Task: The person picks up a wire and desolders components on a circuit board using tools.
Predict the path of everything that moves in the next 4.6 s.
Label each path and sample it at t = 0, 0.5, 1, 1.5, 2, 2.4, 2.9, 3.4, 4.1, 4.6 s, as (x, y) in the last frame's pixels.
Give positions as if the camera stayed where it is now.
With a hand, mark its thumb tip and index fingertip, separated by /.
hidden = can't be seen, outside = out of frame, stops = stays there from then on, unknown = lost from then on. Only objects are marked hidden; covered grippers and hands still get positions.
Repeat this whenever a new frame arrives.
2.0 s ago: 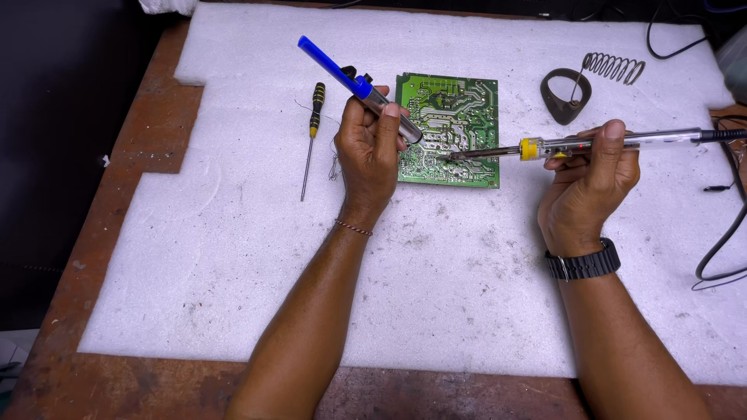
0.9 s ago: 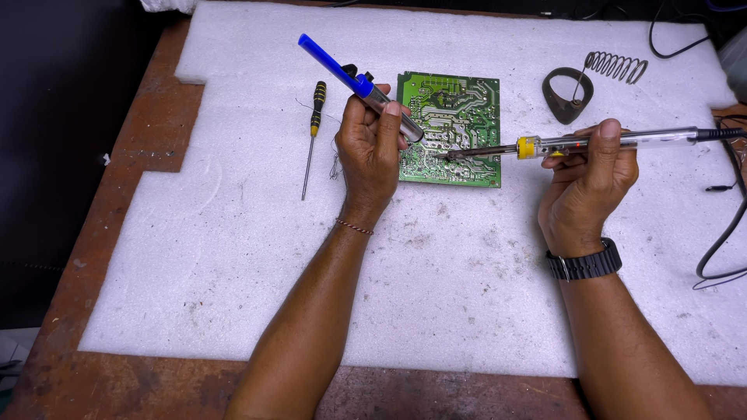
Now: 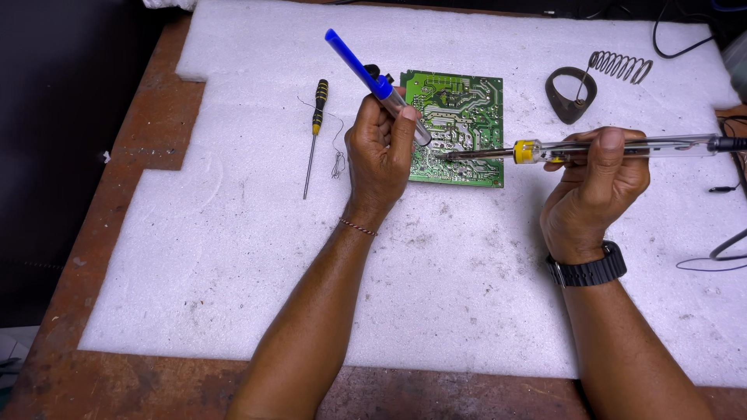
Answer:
blue and silver desoldering pump: (383, 91) (377, 93) (383, 98) (382, 98) (379, 96) (376, 95) (375, 95) (376, 95) (371, 94) (397, 99)
left hand: (408, 110)/(406, 96) (405, 113)/(405, 104) (411, 119)/(411, 111) (410, 116)/(409, 107) (408, 115)/(406, 106) (405, 115)/(403, 105) (405, 114)/(403, 104) (406, 114)/(404, 105) (402, 113)/(402, 103) (424, 120)/(421, 110)

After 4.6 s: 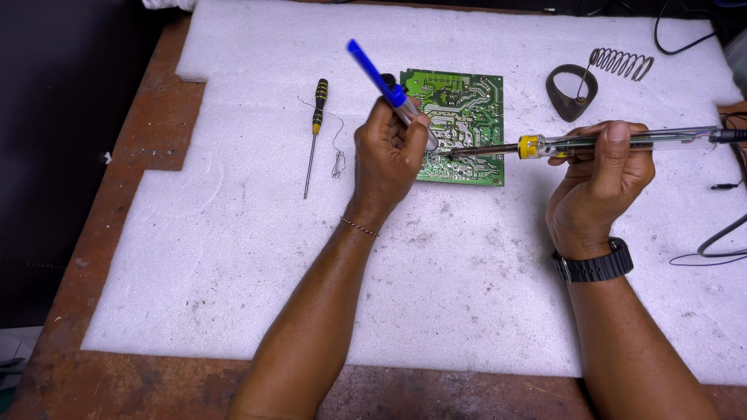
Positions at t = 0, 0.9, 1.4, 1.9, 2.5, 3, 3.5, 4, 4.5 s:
blue and silver desoldering pump: (397, 98) (383, 95) (383, 95) (381, 95) (380, 94) (388, 96) (379, 94) (380, 94) (389, 95)
left hand: (424, 118)/(420, 109) (412, 114)/(409, 100) (414, 113)/(408, 101) (413, 112)/(407, 101) (413, 113)/(406, 100) (419, 115)/(412, 104) (411, 112)/(404, 100) (412, 112)/(406, 101) (419, 116)/(412, 108)

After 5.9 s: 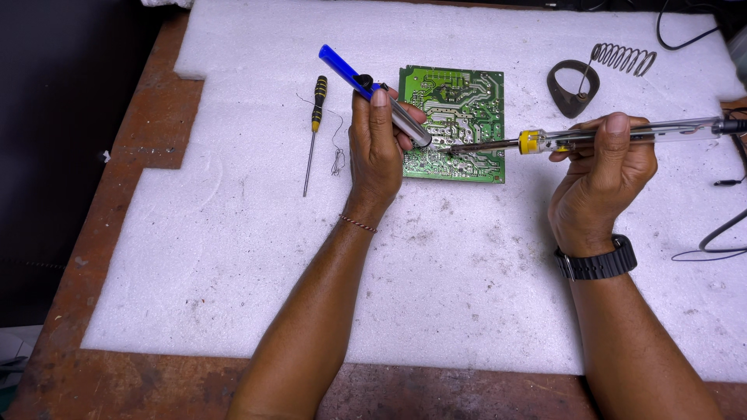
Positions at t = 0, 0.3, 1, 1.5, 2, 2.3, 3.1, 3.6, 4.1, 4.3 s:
left hand: (377, 93)/(397, 100) (373, 93)/(402, 100) (370, 92)/(394, 101) (379, 93)/(397, 102) (410, 121)/(403, 99) (412, 119)/(402, 99) (403, 100)/(408, 104) (383, 99)/(394, 99) (386, 99)/(385, 91) (380, 97)/(380, 93)

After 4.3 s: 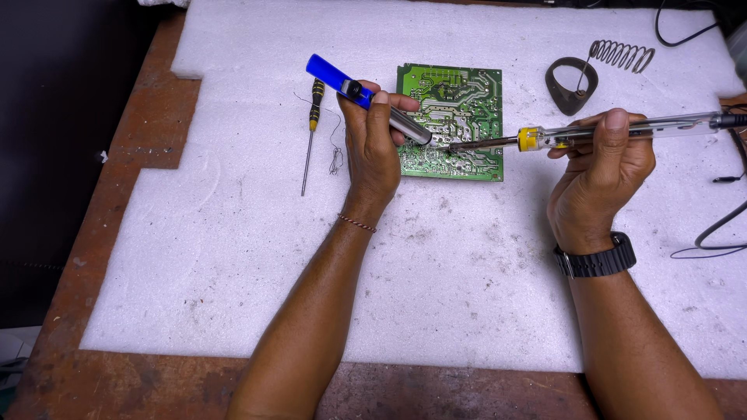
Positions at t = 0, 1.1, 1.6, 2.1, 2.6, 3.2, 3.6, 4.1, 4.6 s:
clear-handled soldering iron with yellow collar: (587, 133) (587, 134) (587, 134) (589, 133) (589, 133) (590, 132) (620, 126) (598, 132) (586, 134)
left hand: (378, 96)/(378, 92) (380, 93)/(384, 100) (385, 94)/(387, 101) (386, 94)/(388, 101) (388, 95)/(390, 101) (388, 95)/(394, 101) (389, 96)/(394, 100) (366, 89)/(373, 94) (370, 90)/(376, 95)
right hand: (619, 113)/(599, 128) (618, 115)/(597, 128) (619, 115)/(598, 127) (621, 115)/(599, 129) (621, 113)/(598, 129) (624, 113)/(598, 129) (667, 113)/(629, 118) (638, 113)/(602, 127) (619, 112)/(592, 128)

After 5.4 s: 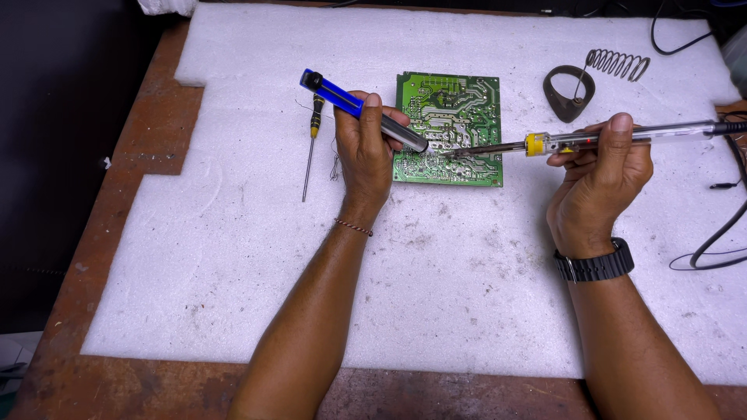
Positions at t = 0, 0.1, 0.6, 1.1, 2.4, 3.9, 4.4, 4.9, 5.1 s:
right hand: (626, 118)/(595, 134) (624, 119)/(593, 133) (619, 120)/(591, 132) (616, 120)/(589, 133) (623, 119)/(594, 130) (628, 113)/(597, 123) (596, 117)/(586, 122) (591, 122)/(581, 130) (590, 124)/(581, 131)

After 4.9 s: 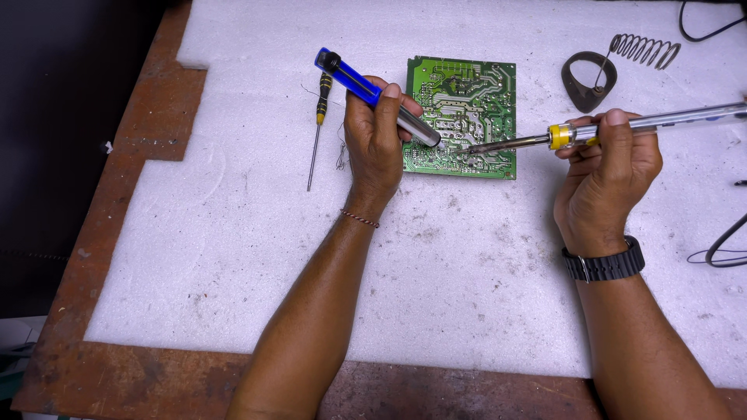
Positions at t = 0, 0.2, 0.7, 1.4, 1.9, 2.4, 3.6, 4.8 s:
blue and silver desoldering pump: (379, 98) (379, 99) (380, 99) (381, 98) (380, 97) (370, 100) (361, 101) (361, 99)
clear-handled soldering iron with yellow collar: (610, 128) (609, 130) (621, 130) (630, 131) (629, 131) (611, 129) (602, 126) (595, 128)
left hand: (392, 89)/(392, 91) (391, 89)/(392, 91) (391, 87)/(389, 91) (392, 88)/(389, 92) (391, 87)/(389, 92) (380, 90)/(382, 93) (371, 89)/(375, 94) (371, 86)/(371, 89)
right hand: (615, 112)/(603, 121) (613, 114)/(603, 121) (625, 114)/(616, 122) (648, 115)/(635, 122) (648, 115)/(633, 122) (620, 114)/(609, 119) (603, 113)/(592, 117) (586, 114)/(582, 117)

